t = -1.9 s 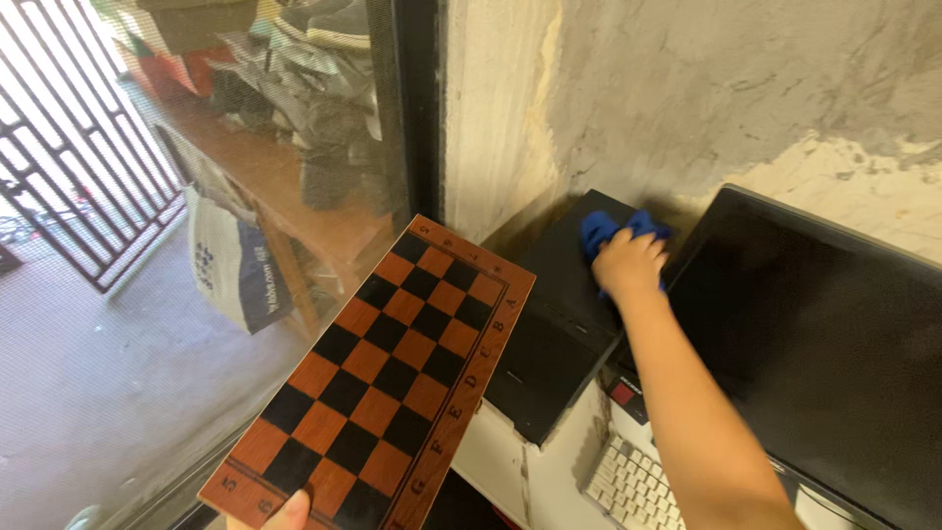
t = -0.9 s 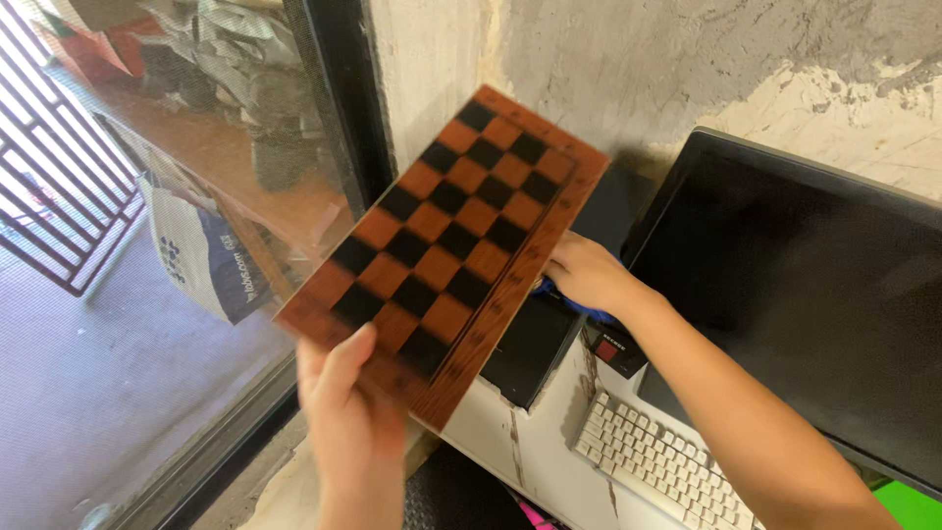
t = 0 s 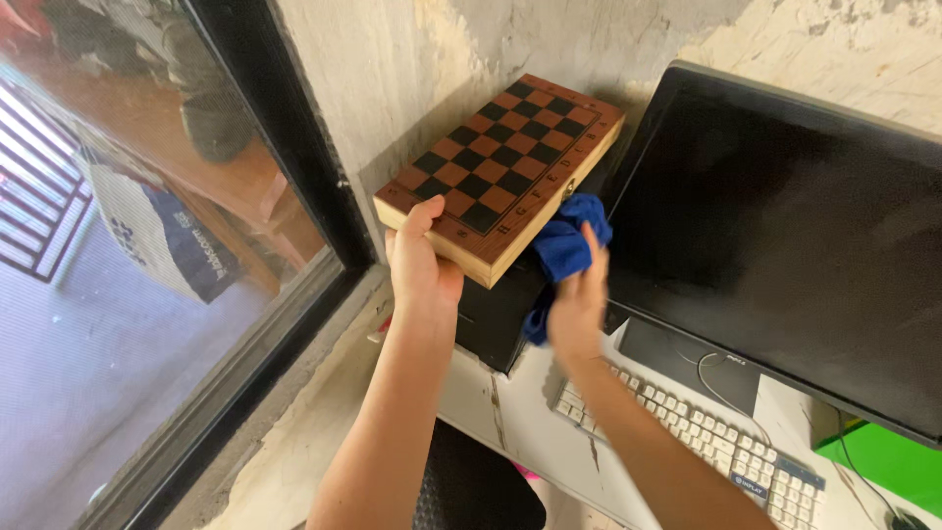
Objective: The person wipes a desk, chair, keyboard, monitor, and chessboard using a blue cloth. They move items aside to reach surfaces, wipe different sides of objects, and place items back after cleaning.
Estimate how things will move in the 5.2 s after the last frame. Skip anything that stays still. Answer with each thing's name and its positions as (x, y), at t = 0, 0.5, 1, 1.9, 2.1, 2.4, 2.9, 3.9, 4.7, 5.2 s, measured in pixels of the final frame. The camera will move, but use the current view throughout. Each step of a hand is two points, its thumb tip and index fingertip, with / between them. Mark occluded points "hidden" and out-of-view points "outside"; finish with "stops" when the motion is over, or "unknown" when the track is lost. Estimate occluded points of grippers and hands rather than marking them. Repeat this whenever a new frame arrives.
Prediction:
wooden folding chessboard: (500, 169) (505, 171) (490, 171) (420, 212) stops
blue cloth: (565, 250) (518, 364) (455, 367) (498, 398) (488, 394) (462, 379) (394, 357) outside outside outside
left hand: (435, 201)/(416, 194) (462, 198)/(412, 192) (459, 196)/(377, 171) (394, 455)/(358, 443) (413, 463)/(377, 448) (395, 521)/(363, 511) outside outside/(626, 511) outside outside
right hand: (578, 265)/(589, 225) (528, 345)/(527, 332) (480, 376)/(461, 354) (497, 378)/(478, 366) (491, 404)/(480, 379) (467, 410)/(458, 377) (392, 377)/(383, 358) outside outside outside

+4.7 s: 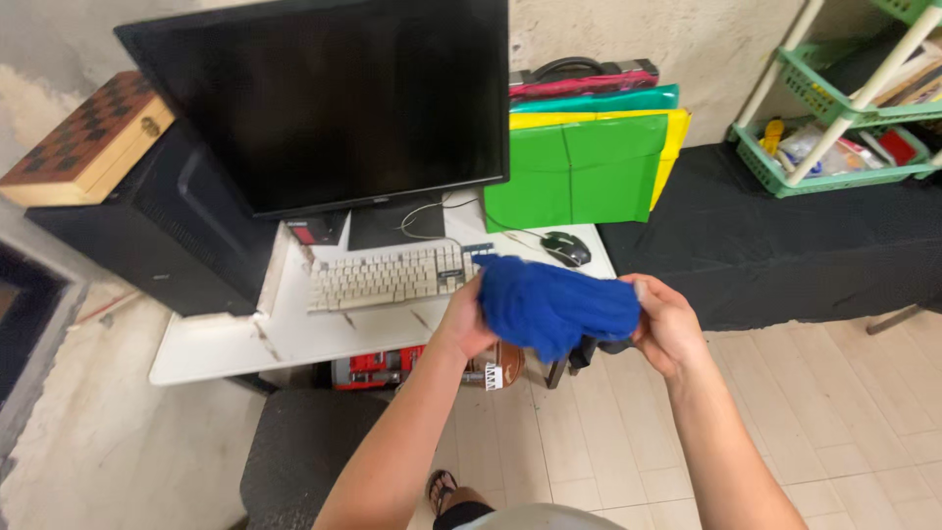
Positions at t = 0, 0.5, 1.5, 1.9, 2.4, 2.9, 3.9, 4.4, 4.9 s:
blue cloth: (553, 306) (627, 383) (729, 312) (781, 267) (781, 212) (741, 255) (677, 282) (904, 244) (753, 186)
left hand: (480, 266)/(513, 269) (604, 405)/(596, 378) (745, 271)/(764, 299) (747, 211)/(777, 239) (757, 226)/(753, 220) (727, 252)/(685, 232) (708, 294)/(664, 288) (739, 287)/(701, 276) (755, 266)/(717, 269)
right hand: (642, 276)/(621, 279) (645, 319)/(629, 312) (765, 308)/(760, 315) (849, 250)/(839, 243) (813, 222)/(815, 213) (772, 274)/(747, 256) (719, 279)/(702, 266) (900, 257)/(906, 238) (762, 195)/(768, 172)

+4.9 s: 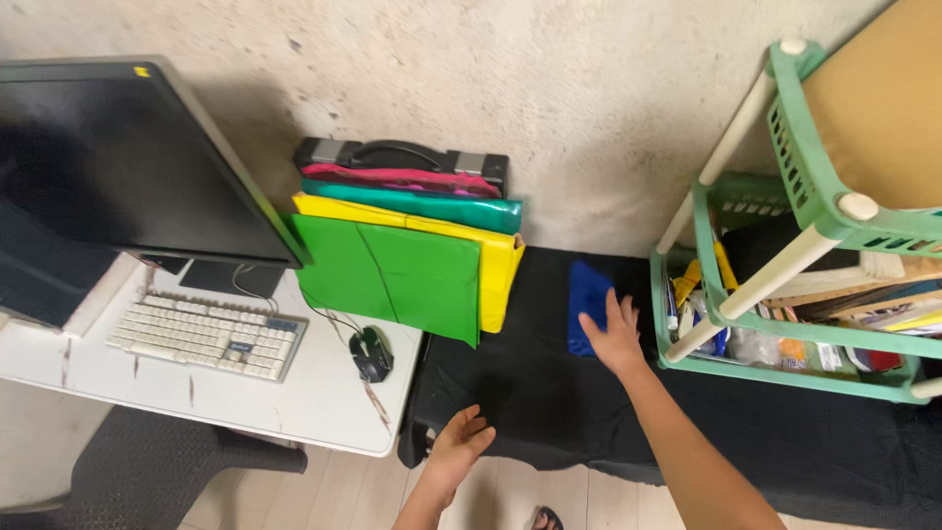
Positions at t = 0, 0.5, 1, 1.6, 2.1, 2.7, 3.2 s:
blue cloth: (589, 306) (570, 331) stops
left hand: (488, 426)/(475, 407) (293, 387)/(354, 352) (214, 421)/(292, 369) (368, 424)/(444, 376) (804, 478)/(940, 434) outside unknown
right hand: (584, 324)/(610, 294) (603, 405)/(536, 364) (531, 454)/(459, 392) outside/(634, 446) outside unknown

